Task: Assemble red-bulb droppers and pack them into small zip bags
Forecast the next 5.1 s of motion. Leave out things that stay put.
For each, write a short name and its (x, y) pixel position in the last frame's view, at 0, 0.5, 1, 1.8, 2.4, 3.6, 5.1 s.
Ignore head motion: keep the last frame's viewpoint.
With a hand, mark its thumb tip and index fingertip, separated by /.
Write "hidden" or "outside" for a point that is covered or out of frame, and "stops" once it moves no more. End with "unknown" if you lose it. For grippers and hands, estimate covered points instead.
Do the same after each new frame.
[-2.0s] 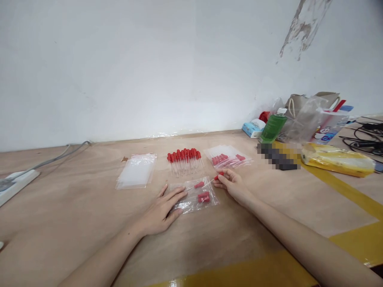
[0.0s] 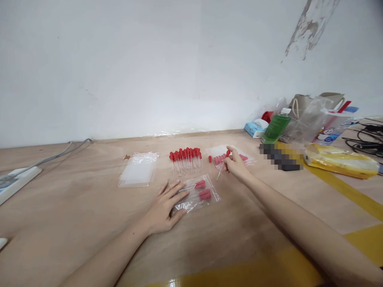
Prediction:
clear zip bag: (196, 194) (196, 194) (196, 194) (195, 195) (198, 199) (221, 151) (226, 154)
clear zip bag: hidden hidden hidden hidden (139, 170) (140, 168) (197, 207)
red-bulb dropper: (224, 163) (222, 174) (221, 176) (196, 192) hidden hidden hidden
left hand: (185, 210)/(191, 192) (184, 210)/(191, 192) (184, 210)/(190, 191) (184, 210)/(190, 191) (186, 213)/(193, 192) (140, 179)/(141, 174) (183, 212)/(190, 197)
right hand: (224, 160)/(225, 147) (221, 171)/(228, 163) (222, 173)/(227, 168) (210, 184)/(207, 179) (207, 188)/(216, 192) (233, 147)/(240, 150) (213, 172)/(221, 176)

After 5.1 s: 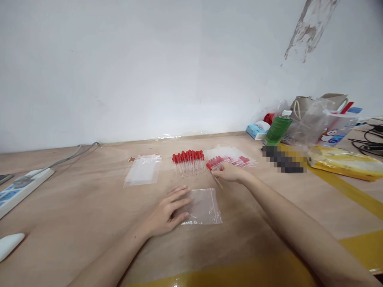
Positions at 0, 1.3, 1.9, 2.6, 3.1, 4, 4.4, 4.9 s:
clear zip bag: (198, 206) (193, 199) (194, 199) (200, 196) (197, 193) stops
red-bulb dropper: (214, 173) (212, 183) (207, 195) (198, 197) stops
red-bulb dropper: hidden hidden hidden hidden (205, 161) (211, 156) (233, 173) (211, 183)
left hand: (185, 212)/(192, 198) (186, 213)/(192, 194) (191, 213)/(196, 192) (184, 207)/(190, 197) (183, 208)/(188, 195) (183, 210)/(187, 195) (183, 210)/(188, 195) (182, 210)/(186, 189)
right hand: (215, 174)/(222, 177) (221, 175)/(222, 174) (212, 197)/(213, 194) (222, 191)/(219, 192) (208, 160)/(206, 159) (211, 154)/(214, 147) (235, 168)/(240, 162) (218, 182)/(216, 175)

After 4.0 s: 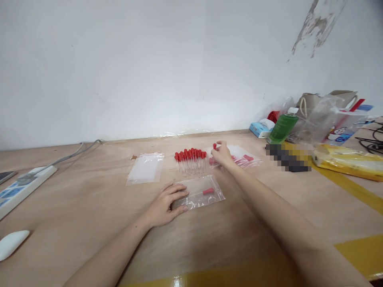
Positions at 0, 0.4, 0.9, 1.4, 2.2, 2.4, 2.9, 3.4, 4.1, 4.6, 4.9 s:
red-bulb dropper: (215, 155) (238, 172) (216, 182) (206, 189) (203, 194) stops
red-bulb dropper: hidden hidden hidden hidden (205, 161) (205, 160) (207, 160) (222, 159) (226, 178) (216, 186) (205, 190)
right hand: (214, 153)/(217, 145) (239, 167)/(244, 160) (222, 180)/(220, 174) (216, 184)/(218, 181) (209, 161)/(209, 160) (201, 158)/(203, 156) (202, 158)/(205, 157) (225, 155)/(224, 149) (228, 172)/(230, 167) (219, 188)/(223, 184) (213, 187)/(214, 185)

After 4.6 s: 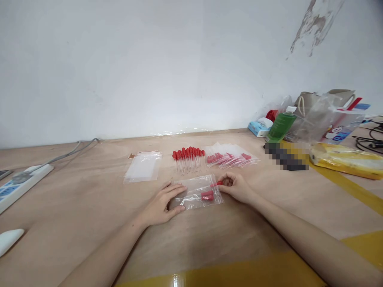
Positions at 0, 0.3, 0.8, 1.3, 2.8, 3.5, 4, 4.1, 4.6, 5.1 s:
red-bulb dropper: (213, 185) (203, 189) (199, 191) (199, 191) (199, 191) hidden hidden hidden hidden hidden
red-bulb dropper: hidden hidden (203, 159) (202, 159) (227, 169) (210, 181) (198, 188) stops
right hand: (217, 186)/(220, 182) (211, 185)/(211, 184) (214, 164)/(213, 165) (204, 156)/(203, 155) (226, 158)/(231, 151) (217, 181)/(219, 179) (209, 184)/(208, 185) (214, 182)/(212, 184) (202, 157)/(202, 156) (203, 152)/(203, 148)

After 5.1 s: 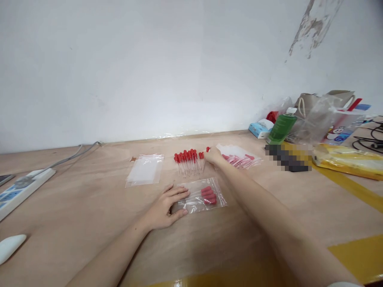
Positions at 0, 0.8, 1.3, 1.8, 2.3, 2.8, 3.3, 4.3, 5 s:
clear zip bag: (202, 195) (203, 195) (203, 195) (199, 195) (203, 194) (226, 159) (219, 157) stops
clear zip bag: hidden hidden hidden hidden (146, 169) (146, 169) (147, 170) (190, 188) (206, 202)
red-bulb dropper: (209, 155) (225, 176) (215, 182) (200, 188) hidden hidden hidden hidden hidden
red-bulb dropper: hidden (208, 161) (208, 161) (208, 161) (208, 161) (208, 161) (207, 160) (204, 157) (233, 175)
right hand: (204, 154)/(204, 150) (224, 174)/(232, 168) (221, 180)/(222, 176) (214, 186)/(210, 181) (210, 188)/(212, 180) (237, 157)/(239, 161) (219, 162)/(222, 163) (203, 157)/(203, 154) (229, 177)/(236, 159)

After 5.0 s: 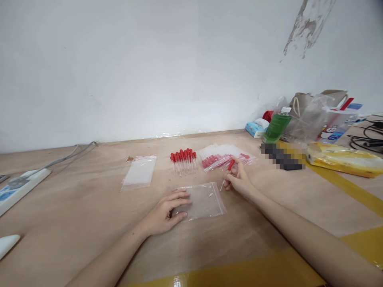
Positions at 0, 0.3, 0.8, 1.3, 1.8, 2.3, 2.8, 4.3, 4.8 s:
clear zip bag: (200, 201) (199, 199) (196, 194) (198, 195) (198, 193) (196, 193) (196, 193) (198, 197) (202, 197)
red-bulb dropper: (227, 174) (221, 177) (212, 185) (210, 189) (206, 187) (201, 191) (204, 190) (200, 202) (200, 202)
red-bulb dropper: (195, 161) (195, 161) (195, 161) (195, 161) (195, 161) (195, 161) (195, 161) (196, 160) (230, 176)
left hand: (185, 214)/(193, 202) (187, 212)/(193, 196) (186, 209)/(191, 191) (185, 209)/(192, 192) (185, 209)/(193, 194) (186, 209)/(193, 193) (186, 208)/(192, 191) (184, 208)/(188, 199) (184, 206)/(191, 195)
right hand: (224, 176)/(231, 158) (220, 175)/(227, 165) (217, 186)/(221, 182) (217, 189)/(216, 187) (214, 181)/(217, 184) (211, 182)/(210, 188) (211, 194)/(214, 185) (194, 155)/(196, 152) (230, 170)/(235, 161)

